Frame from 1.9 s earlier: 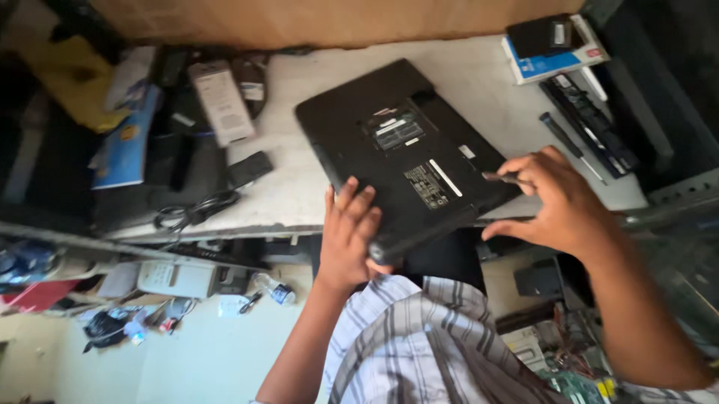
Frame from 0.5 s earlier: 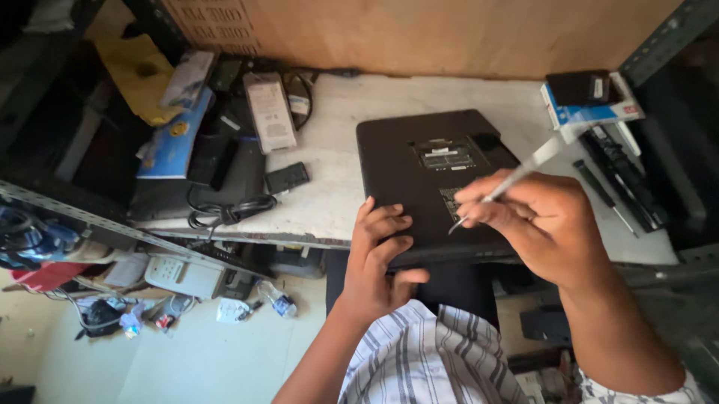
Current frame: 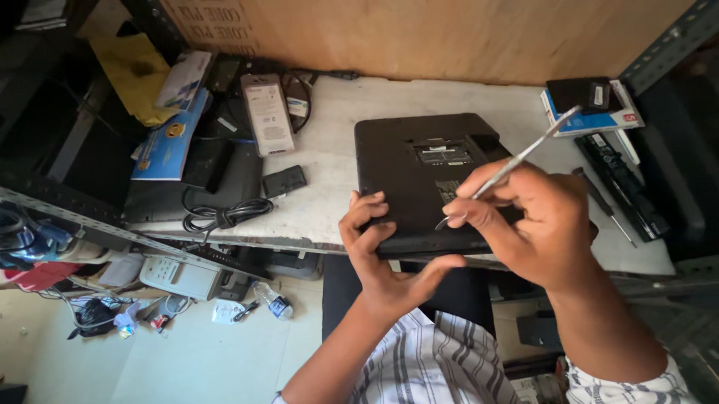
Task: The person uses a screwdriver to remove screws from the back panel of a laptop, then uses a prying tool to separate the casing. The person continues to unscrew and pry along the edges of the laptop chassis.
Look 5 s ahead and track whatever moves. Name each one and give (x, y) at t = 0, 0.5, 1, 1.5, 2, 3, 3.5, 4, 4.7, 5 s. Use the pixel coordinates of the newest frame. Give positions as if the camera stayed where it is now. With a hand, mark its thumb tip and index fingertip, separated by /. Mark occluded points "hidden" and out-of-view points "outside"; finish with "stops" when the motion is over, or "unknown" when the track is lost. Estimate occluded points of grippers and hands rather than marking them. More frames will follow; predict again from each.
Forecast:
black laptop: (449, 186) (444, 182) (451, 181) (446, 186) (445, 188) (455, 184) (452, 182) (452, 181) (459, 181) (469, 180)
metal prying tool: (509, 166) (490, 166) (456, 172) (527, 144) (443, 298) (600, 186) (647, 190) (471, 261) (648, 189) (637, 196)
black plastic drive bezel strip: (438, 251) (438, 251) (445, 261) (456, 264) (424, 259) (584, 178) (588, 189) stops
left hand: (462, 269)/(387, 232) (461, 274)/(386, 250) (455, 262)/(411, 240) (443, 261)/(410, 244) (449, 270)/(379, 251) (457, 260)/(383, 229) (457, 260)/(386, 230) (458, 263)/(384, 228) (458, 263)/(381, 223) (458, 265)/(384, 219)
right hand: (459, 202)/(468, 189) (454, 206)/(464, 202) (443, 202)/(447, 198) (483, 198)/(484, 197) (423, 276)/(422, 250) (571, 185)/(590, 178) (665, 190)/(649, 182) (460, 250)/(449, 234) (622, 182)/(630, 178) (613, 200)/(620, 194)

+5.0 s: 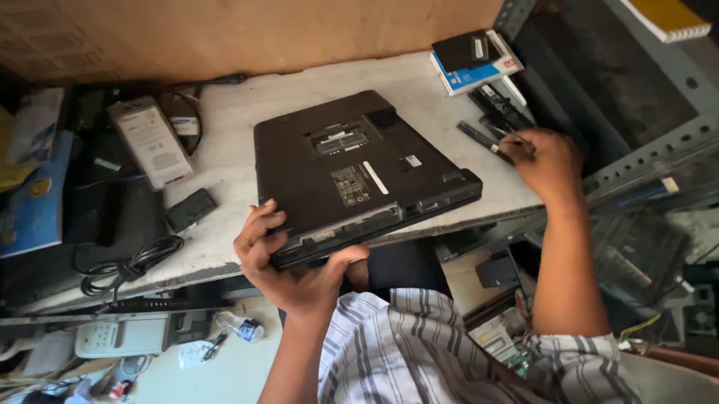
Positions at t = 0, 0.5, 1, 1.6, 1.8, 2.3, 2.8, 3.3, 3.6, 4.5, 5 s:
black laptop: (353, 174) (352, 173) (341, 177) (333, 184) stops
metal prying tool: (519, 139) (502, 130) (550, 147) (453, 222) (450, 240) (463, 258) (450, 268) (461, 256) (462, 253) (444, 278) (441, 291)
left hand: (370, 260)/(278, 241) (369, 261)/(280, 242) (366, 256)/(284, 250) (367, 251)/(272, 256) (367, 251)/(269, 254) (367, 252)/(271, 255) (368, 249)/(266, 253) (366, 249)/(268, 251) stops
right hand: (502, 148)/(506, 141) (495, 132)/(496, 128) (537, 146)/(541, 139) (394, 236)/(415, 206) (370, 252)/(388, 224) (364, 244)/(384, 241) (359, 248)/(377, 240) (365, 245)/(383, 239) (365, 248)/(386, 239) (363, 236)/(383, 246) (366, 236)/(387, 250)

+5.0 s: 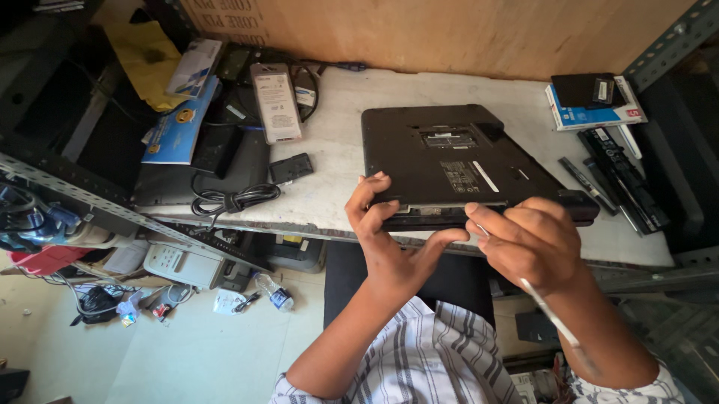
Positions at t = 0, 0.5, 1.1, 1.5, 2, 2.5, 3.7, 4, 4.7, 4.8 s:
metal prying tool: (535, 295) (571, 260) (579, 252) (552, 264) (547, 266) (546, 275) (635, 244) (632, 225) (603, 223) (609, 228)
left hand: (465, 237)/(391, 207) (466, 236)/(390, 204) (466, 235)/(391, 204) (467, 236)/(392, 205) (468, 238)/(393, 208) (469, 239)/(396, 211) (463, 234)/(387, 207) (464, 239)/(390, 211) (453, 257)/(393, 229) (439, 253)/(399, 232)
right hand: (470, 225)/(494, 241) (481, 213)/(499, 221) (483, 211)/(502, 217) (479, 215)/(493, 222) (482, 219)/(494, 229) (481, 226)/(499, 239) (546, 222)/(562, 220) (545, 196)/(559, 191) (598, 193)/(565, 171) (615, 196)/(574, 176)

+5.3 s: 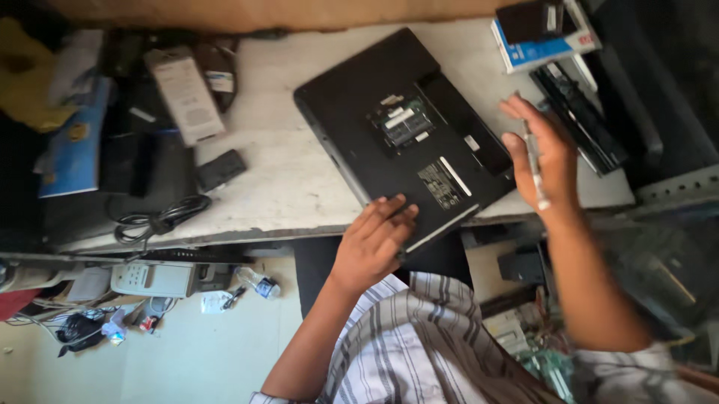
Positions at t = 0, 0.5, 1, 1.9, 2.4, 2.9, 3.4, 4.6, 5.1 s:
black laptop: (406, 143) (420, 135) (408, 144) stops
metal prying tool: (531, 155) (489, 233) (485, 243) (484, 249) (485, 253) (485, 247) (488, 249) (494, 254) (484, 250)
left hand: (400, 239)/(411, 221) (437, 270)/(438, 190) (434, 258)/(446, 200) (430, 255)/(443, 205) (430, 255)/(440, 207) (429, 258)/(440, 212) stops
right hand: (515, 135)/(516, 104) (495, 235)/(491, 222) (475, 235)/(468, 242) (467, 231)/(463, 250) (461, 229)/(459, 247) (454, 229)/(460, 249) (468, 232)/(465, 250) (467, 232)/(469, 245) (463, 229)/(461, 251)

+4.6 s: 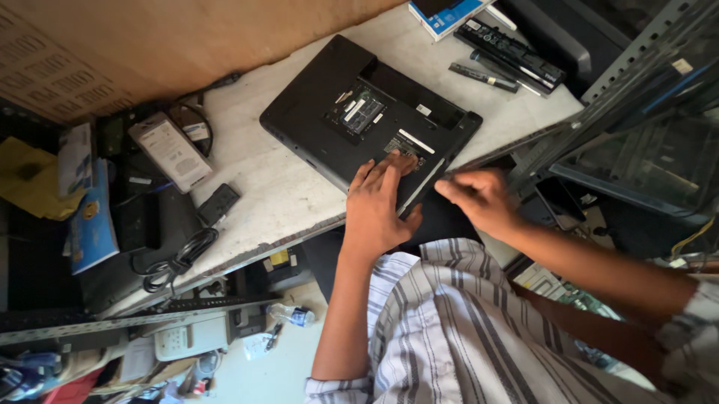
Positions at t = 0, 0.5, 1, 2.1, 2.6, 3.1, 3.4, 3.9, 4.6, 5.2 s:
metal prying tool: (472, 191) (464, 193) (460, 190) (466, 200) (469, 212) (464, 200) (467, 196) (454, 220) (445, 224) (449, 226)
left hand: (415, 209)/(409, 163) (415, 210)/(411, 163) (417, 208)/(411, 163) (416, 210)/(412, 165) (416, 211)/(411, 165) (417, 211)/(413, 164) (415, 210)/(411, 165) (415, 224)/(407, 174) (407, 233)/(395, 200) (399, 230)/(406, 207)
right hand: (440, 180)/(448, 192) (439, 182)/(445, 202) (428, 179)/(439, 199) (440, 184)/(442, 205) (442, 194)/(437, 201) (432, 182)/(437, 201) (436, 181)/(443, 199) (428, 208)/(432, 227) (416, 214)/(425, 233) (417, 214)/(423, 231)

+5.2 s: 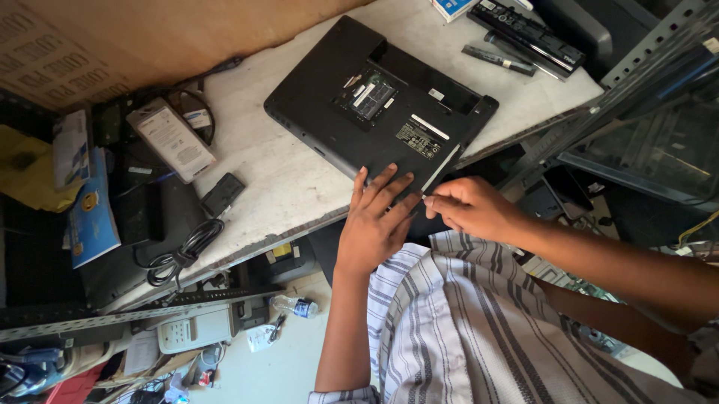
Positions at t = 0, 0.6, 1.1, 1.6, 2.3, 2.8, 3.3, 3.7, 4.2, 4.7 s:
metal prying tool: (461, 214) (465, 227) (464, 228) (460, 224) (460, 232) (478, 208) (482, 194) (490, 196) (487, 200) (487, 204)
left hand: (409, 219)/(416, 195) (405, 215)/(397, 195) (405, 216)/(399, 203) (405, 218)/(408, 205) (403, 216)/(400, 196) (403, 217)/(403, 194) (413, 207)/(436, 175) (413, 210)/(434, 176) (416, 208)/(433, 176) (432, 203)/(438, 176)
right hand: (428, 202)/(434, 219) (428, 208)/(431, 226) (428, 209)/(430, 228) (424, 206)/(428, 225) (418, 203)/(434, 226) (449, 188)/(450, 209) (454, 178)/(454, 196) (444, 168)/(446, 188) (443, 171)/(451, 188) (448, 177)/(451, 192)

